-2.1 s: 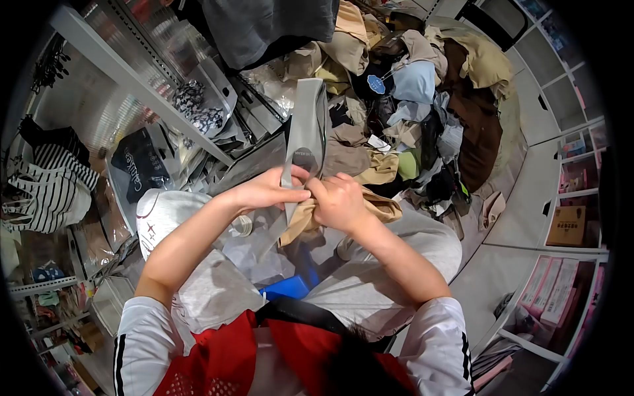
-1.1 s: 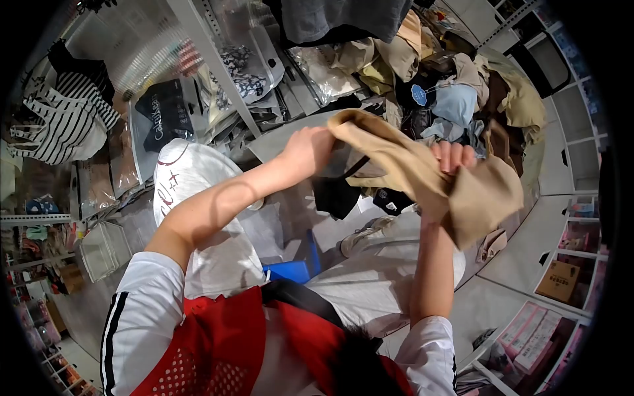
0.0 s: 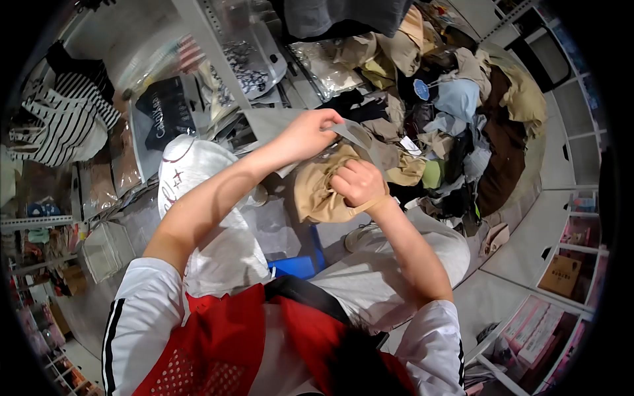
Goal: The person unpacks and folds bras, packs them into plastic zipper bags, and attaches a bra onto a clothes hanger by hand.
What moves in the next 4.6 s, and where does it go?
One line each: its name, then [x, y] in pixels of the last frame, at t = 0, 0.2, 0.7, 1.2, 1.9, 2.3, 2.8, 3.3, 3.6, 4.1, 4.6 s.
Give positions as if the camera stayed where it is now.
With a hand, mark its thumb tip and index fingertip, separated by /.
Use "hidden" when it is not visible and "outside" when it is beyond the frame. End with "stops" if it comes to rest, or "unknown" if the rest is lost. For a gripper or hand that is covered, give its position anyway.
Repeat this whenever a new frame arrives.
clear zipper bag with grey back: [292, 134] [298, 163] [315, 166] [319, 151] [353, 133] [396, 133] [394, 160] [371, 129] [365, 82] [415, 117] [418, 140]
tan bra: [327, 188] [356, 173] [346, 178] [324, 172] [329, 141] [374, 140] [387, 159] [361, 131] [351, 93] [400, 140] [411, 157]
left hand: [332, 136]/[340, 129] [348, 156]/[351, 142] [348, 146]/[362, 138] [327, 106]/[346, 100] [313, 114]/[300, 84] [335, 132]/[342, 134] [351, 156]/[355, 148] [332, 130]/[336, 119] [324, 107]/[322, 92] [359, 200]/[361, 199] [334, 91]/[331, 78]
right hand: [340, 180]/[343, 178] [356, 150]/[363, 146] [328, 180]/[327, 176] [338, 199]/[336, 166] [358, 141]/[347, 134] [408, 139]/[398, 126] [444, 138]/[418, 125] [467, 114]/[447, 106] [470, 141]/[445, 119] [488, 127]/[478, 113] [498, 138]/[490, 132]

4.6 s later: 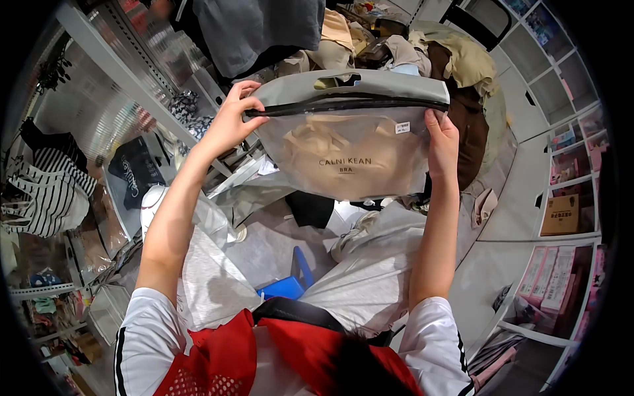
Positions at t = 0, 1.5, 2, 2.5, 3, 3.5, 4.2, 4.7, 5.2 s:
clear zipper bag with grey back: [349, 139] [279, 135] [226, 171] [175, 233] [133, 170] [144, 155] [166, 140] stops
tan bra: [347, 156] [282, 163] [251, 205] [180, 232] [131, 174] [142, 164] [163, 146] stops
clear zipper bag with grey back: [248, 196] [248, 196] [248, 196] [248, 196] [248, 196] [248, 196] [244, 203] [253, 195] [255, 120]
left hand: [264, 119]/[258, 109] [192, 103]/[199, 103] [133, 191]/[144, 186] [144, 266]/[145, 254] [119, 186]/[109, 184] [125, 165]/[122, 164] [171, 153]/[160, 136] [207, 210]/[206, 182] [212, 147]/[218, 135]
right hand: [429, 108]/[421, 105] [369, 129]/[374, 128] [312, 146]/[304, 152] [232, 185]/[235, 196] [145, 203]/[147, 208] [163, 168]/[164, 172] [248, 198]/[258, 193] [266, 180]/[263, 184] [333, 134]/[339, 115]

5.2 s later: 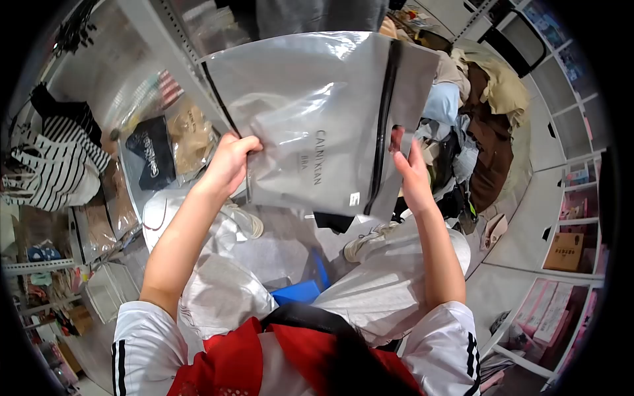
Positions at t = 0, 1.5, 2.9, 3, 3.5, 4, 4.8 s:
clear zipper bag with grey back: [317, 124] [307, 158] [302, 214] stops
pale beige ribbed bra: [377, 65] [377, 65] [344, 154] [342, 150] [344, 160] [355, 173] [347, 211]
left hand: [258, 143]/[266, 131] [285, 152]/[301, 153] [329, 168]/[334, 140] [328, 159]/[333, 133] [327, 151]/[328, 145] [292, 114]/[307, 126] [321, 156]/[325, 150]
right hand: [393, 152]/[396, 131] [375, 61]/[381, 74] [393, 161]/[402, 141] [389, 160]/[406, 127] [395, 180]/[387, 144] [386, 177]/[383, 151] [369, 214]/[360, 196]

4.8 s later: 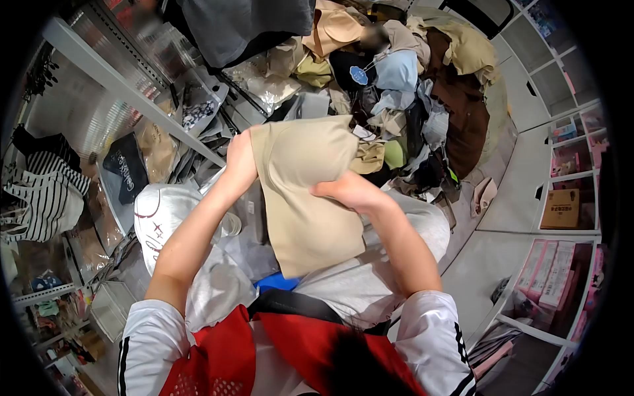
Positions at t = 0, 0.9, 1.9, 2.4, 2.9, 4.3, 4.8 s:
clear zipper bag with grey back: [243, 203] [280, 101] [338, 106] [359, 103] [376, 116] [346, 139] [324, 143]
pale beige ribbed bra: [307, 193] [300, 185] [288, 107] [304, 126] [337, 128] [322, 138] [305, 138]
left hand: [264, 142]/[268, 135] [278, 167]/[303, 153] [302, 173]/[327, 156] [278, 133]/[287, 106] [288, 143]/[293, 124] [300, 164]/[301, 145] [294, 149]/[292, 133]
right hand: [312, 190]/[304, 174] [295, 153]/[289, 154] [303, 134]/[299, 135] [318, 124]/[311, 122] [380, 109]/[375, 106] [355, 108]/[353, 93] [348, 106]/[338, 95]

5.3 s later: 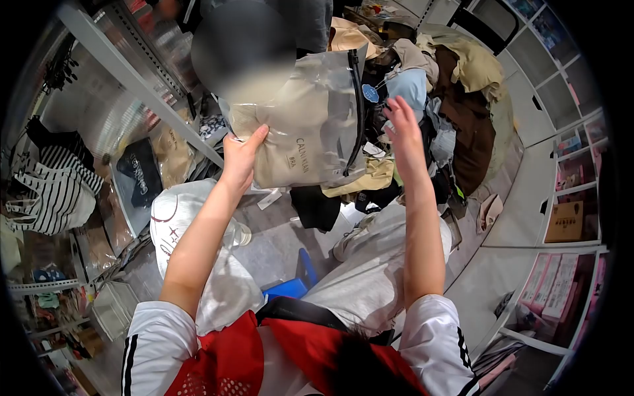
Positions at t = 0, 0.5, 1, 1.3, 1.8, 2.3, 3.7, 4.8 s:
clear zipper bag with grey back: [297, 119] [329, 130] [327, 166] [315, 144] [286, 192] [299, 176] [288, 150] [296, 149]
pale beige ribbed bra: [279, 129] [313, 144] [318, 185] [310, 193] [296, 205] hidden [283, 169] [289, 170]
left hand: [266, 128]/[266, 119] [270, 133]/[255, 124] [285, 134]/[280, 140] [299, 148]/[296, 147] [297, 154]/[296, 153] [301, 163]/[296, 165] [213, 124]/[213, 128] [231, 125]/[210, 112]
right hand: [395, 112]/[395, 98] [355, 120]/[356, 112] [342, 140]/[352, 117] [308, 153]/[312, 140] [307, 152]/[310, 150] [309, 165]/[307, 157] [367, 156]/[368, 149] [378, 141]/[382, 133]

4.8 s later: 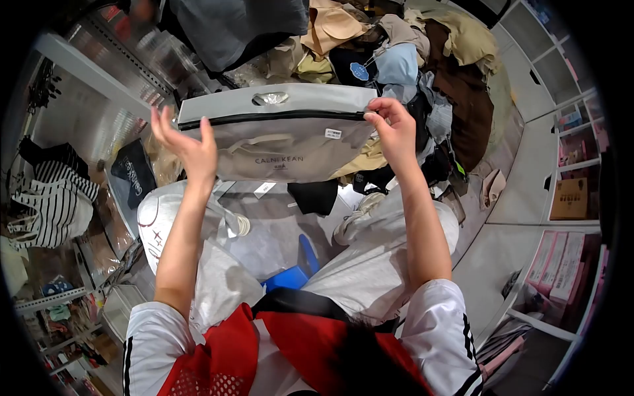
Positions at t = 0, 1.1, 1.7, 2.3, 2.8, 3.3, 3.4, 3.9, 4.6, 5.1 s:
clear zipper bag with grey back: [277, 134] [276, 140] [273, 144] [275, 146] [272, 138] [273, 174] [277, 166] [280, 153] [262, 163] [269, 156]
pale beige ribbed bra: [272, 156] [285, 152] [279, 156] [281, 154] [275, 151] [273, 190] [276, 180] [275, 178] [273, 175] [281, 194]
left hand: [208, 118]/[184, 107] [269, 138]/[265, 133] [268, 140]/[264, 135] [270, 136]/[266, 132] [270, 135]/[266, 129] [271, 138]/[267, 132] [275, 141]/[271, 135] [292, 142]/[289, 137] [279, 152]/[275, 149] [241, 144]/[221, 124]
right hand: [364, 118]/[367, 110] [319, 130]/[318, 125] [322, 126]/[318, 122] [313, 135]/[310, 129] [306, 134]/[295, 121] [305, 132]/[301, 128] [308, 138]/[303, 133] [302, 142]/[300, 131] [334, 140]/[334, 136] [305, 155]/[306, 155]

